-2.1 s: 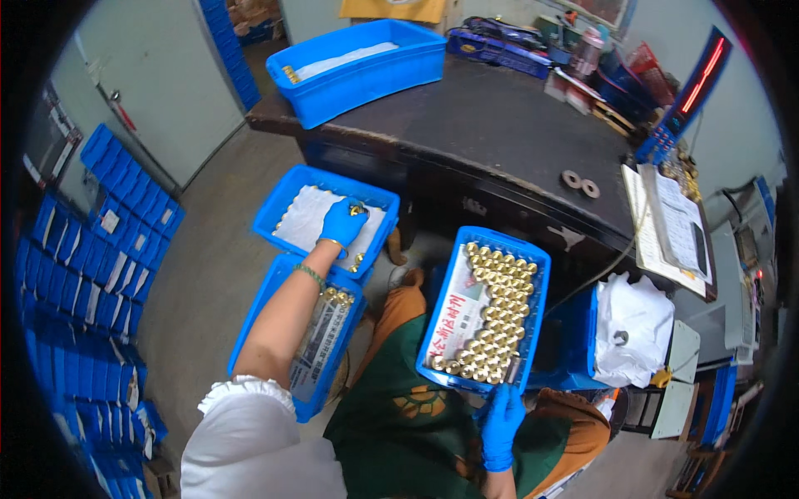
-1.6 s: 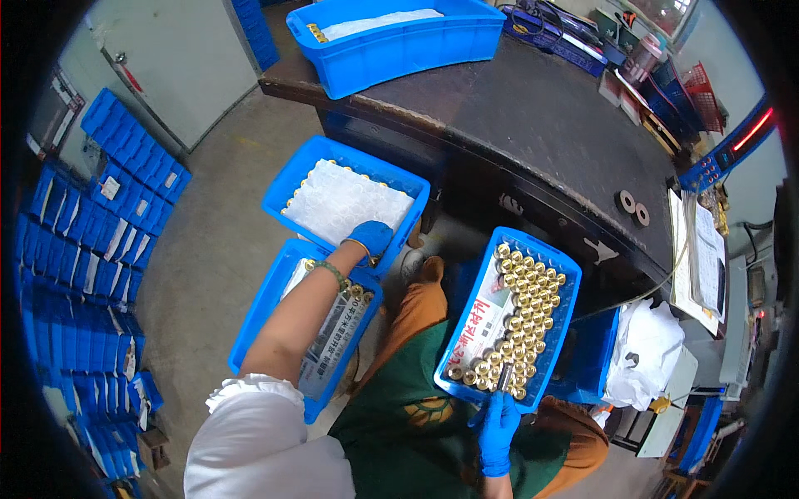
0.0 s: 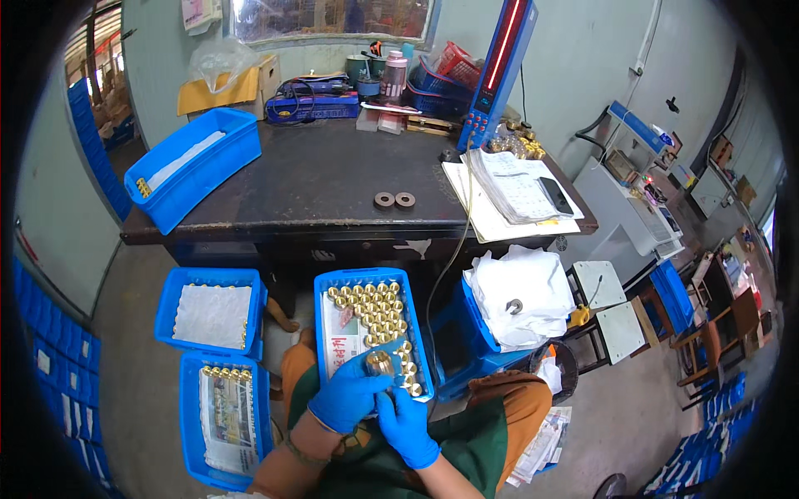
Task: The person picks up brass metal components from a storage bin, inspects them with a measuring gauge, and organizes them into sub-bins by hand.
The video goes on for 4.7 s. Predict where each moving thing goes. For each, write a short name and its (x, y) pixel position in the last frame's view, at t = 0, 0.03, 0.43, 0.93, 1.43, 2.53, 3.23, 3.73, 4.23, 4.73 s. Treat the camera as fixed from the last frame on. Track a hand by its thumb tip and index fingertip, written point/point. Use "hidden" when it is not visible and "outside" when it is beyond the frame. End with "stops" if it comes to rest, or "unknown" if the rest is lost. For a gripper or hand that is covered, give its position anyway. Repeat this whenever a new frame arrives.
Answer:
steel gauge probe with cable: (388, 388) (390, 388) (373, 393) (354, 398) (338, 403) (358, 391) (377, 364) (386, 389) (356, 397) (330, 404)
brass fitting: (378, 364) (382, 366) (381, 375) (406, 386) (284, 365) hidden hidden hidden hidden hidden
brass fitting: hidden hidden hidden hidden hidden hidden (369, 341) (375, 362) (393, 377) (295, 366)
left hand: (390, 379)/(397, 348) (392, 382)/(405, 353) (400, 386)/(403, 355) (406, 409)/(400, 358) (289, 375)/(273, 355) (355, 314)/(353, 305) (369, 355)/(376, 336) (386, 375)/(381, 353) (391, 389)/(387, 348) (300, 379)/(285, 356)
right hand: (378, 394)/(382, 396) (378, 396)/(382, 397) (377, 405)/(378, 402) (387, 411)/(387, 404) (342, 421)/(349, 425) (362, 409)/(365, 419) (376, 379)/(372, 397) (375, 394)/(380, 392) (380, 408)/(382, 402) (337, 422)/(344, 421)

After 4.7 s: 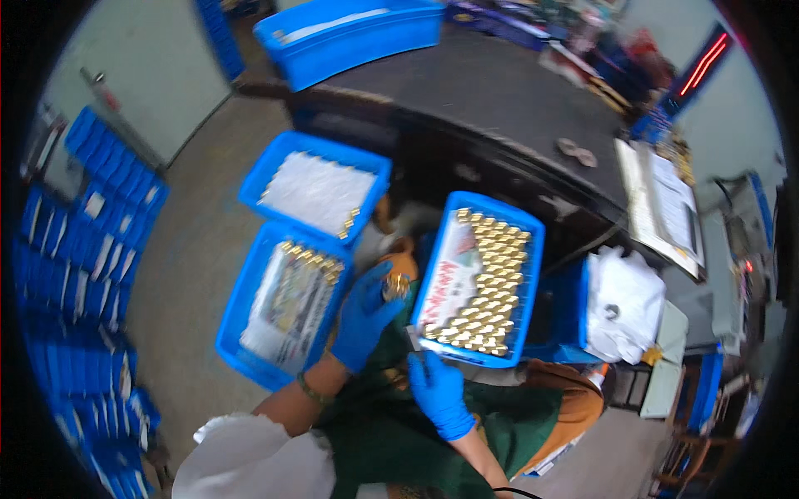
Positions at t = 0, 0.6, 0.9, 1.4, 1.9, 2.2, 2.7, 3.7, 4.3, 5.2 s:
steel gauge probe with cable: (413, 338) (443, 332) (430, 333) (457, 334) (469, 336) (471, 337) (475, 339) (512, 342) stops
brass fitting: (396, 286) (317, 278) hidden hidden hidden hidden hidden hidden hidden hidden
brass fitting: hidden hidden hidden hidden hidden hidden (465, 239) (471, 257) stops
left hand: (397, 302)/(388, 271) (326, 276)/(308, 256) (327, 282)/(306, 252) (478, 244)/(482, 233) (469, 240)/(471, 239) (468, 240)/(472, 238) (459, 241)/(466, 239) (484, 326)/(501, 313) (466, 317)/(487, 307) (478, 330)/(472, 324)
right hand: (413, 361)/(419, 361) (438, 354)/(435, 355) (428, 353)/(429, 348) (451, 356)/(450, 358) (464, 358)/(460, 362) (465, 357)/(461, 361) (469, 357)/(463, 364) (501, 358)/(490, 369) stops

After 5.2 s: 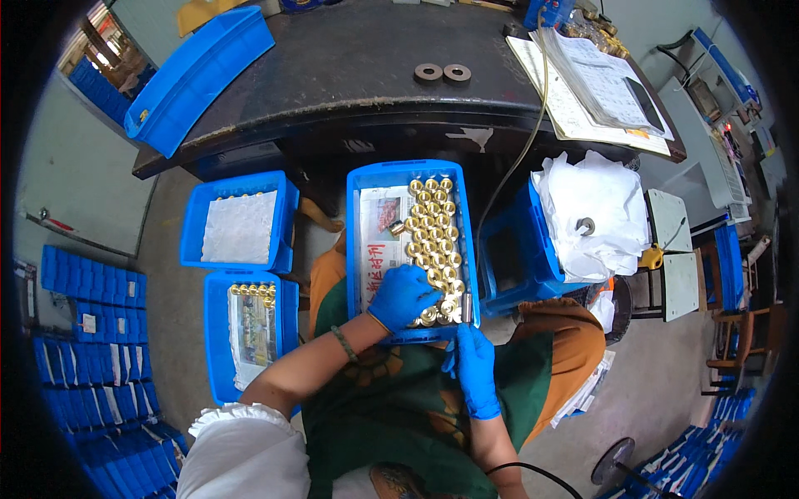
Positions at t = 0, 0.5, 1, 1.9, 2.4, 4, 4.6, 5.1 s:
steel gauge probe with cable: (467, 308) (474, 308) (469, 306) (469, 306) (477, 307) (450, 314) hidden hidden
brass fitting: (397, 228) (395, 256) (394, 286) (394, 286) (394, 286) hidden hidden hidden
brass fitting: hidden hidden hidden hidden hidden (441, 286) (447, 374) (451, 387)
left hand: (435, 300)/(427, 296) (393, 259)/(395, 246) (438, 207)/(443, 197) (434, 201)/(432, 199) (409, 218)/(416, 207) (441, 313)/(455, 283) (447, 399)/(477, 351) (447, 418)/(449, 335)
right hand: (459, 328)/(451, 344) (465, 328)/(455, 344) (462, 326)/(454, 343) (466, 324)/(454, 341) (470, 326)/(459, 342) (438, 336)/(433, 348) (426, 376)/(428, 365) (423, 382)/(429, 367)

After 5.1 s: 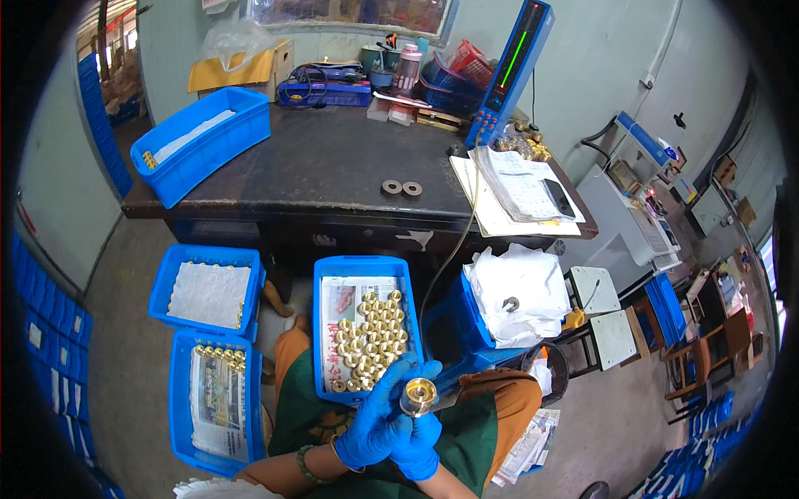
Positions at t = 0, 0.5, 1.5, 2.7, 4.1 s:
steel gauge probe with cable: hidden (337, 398) (345, 399) (372, 389) (341, 391)
brass fitting: (418, 397) (282, 351) hidden hidden hidden
brass fitting: hidden hidden hidden (362, 368) (205, 372)
left hand: (419, 419)/(412, 362) (288, 362)/(275, 343) (229, 358)/(227, 352) (379, 379)/(375, 355) (213, 364)/(206, 362)
right hand: (391, 413)/(394, 401) (342, 414)/(348, 418) (347, 417)/(352, 421) (366, 398)/(373, 400) (342, 411)/(347, 419)

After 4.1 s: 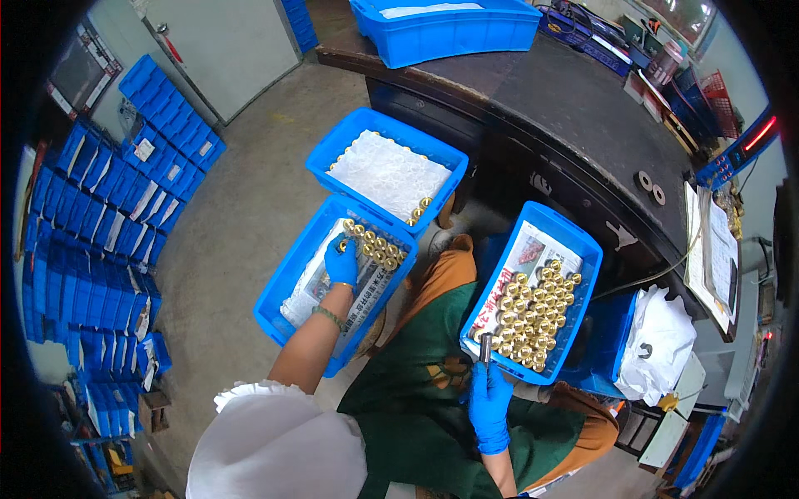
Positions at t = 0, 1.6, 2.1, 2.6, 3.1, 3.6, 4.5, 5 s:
steel gauge probe with cable: (486, 347) (522, 357) (523, 365) (502, 357) (482, 348) (505, 353) (515, 362) (517, 356)
brass fitting: hidden (537, 339) (539, 343) (555, 363) (466, 286) (345, 234) hidden hidden
left hand: (355, 243)/(347, 236) (537, 347)/(549, 329) (541, 355)/(548, 333) (544, 378)/(563, 344) (469, 304)/(465, 279) (352, 231)/(346, 234) (520, 353)/(518, 340) (526, 349)/(538, 331)
right hand: (474, 368)/(470, 375) (508, 371)/(503, 374) (509, 371)/(511, 372) (519, 383)/(515, 383) (475, 368)/(475, 371) (491, 374)/(484, 376) (503, 379)/(492, 386) (503, 369)/(499, 372)

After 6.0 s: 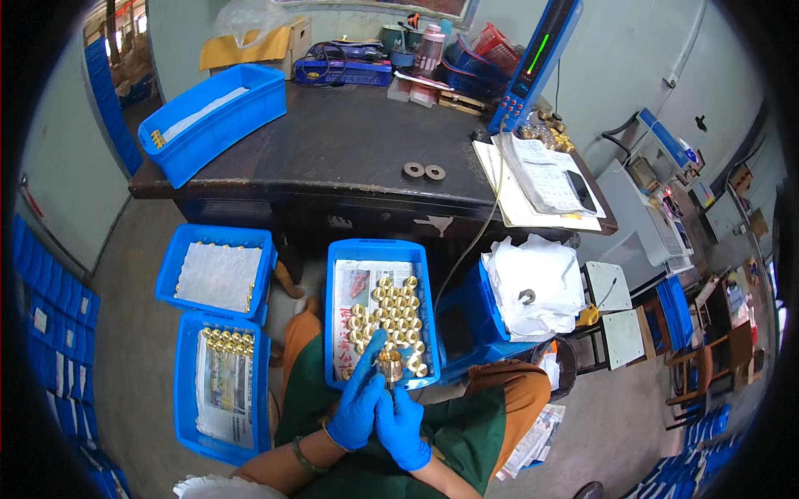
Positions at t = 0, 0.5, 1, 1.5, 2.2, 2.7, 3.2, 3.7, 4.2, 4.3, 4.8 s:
steel gauge probe with cable: (391, 384) (357, 376) (358, 384) (358, 384) (384, 377) (390, 383) (378, 386) (354, 380) (358, 382) (356, 384) (379, 381)
brass fitting: (390, 364) (207, 347) (206, 342) hidden hidden hidden hidden hidden hidden hidden hidden
brass fitting: hidden hidden hidden hidden (379, 358) (391, 365) (372, 367) (239, 355) (259, 359) hidden hidden
left hand: (382, 378)/(381, 339) (213, 344)/(206, 340) (209, 338)/(204, 340) (392, 357)/(410, 340) (387, 366)/(388, 347) (385, 363)/(403, 355) (373, 382)/(364, 348) (249, 360)/(232, 341) (255, 366)/(247, 347) (249, 355)/(243, 337) (420, 368)/(425, 353)
right hand: (377, 395)/(380, 394) (358, 396)/(359, 402) (358, 404)/(362, 413) (358, 405)/(362, 409) (379, 389)/(383, 390) (378, 390)/(380, 389) (368, 396)/(370, 393) (354, 399)/(358, 403) (358, 402)/(362, 409) (356, 404)/(360, 411) (376, 400)/(378, 408)

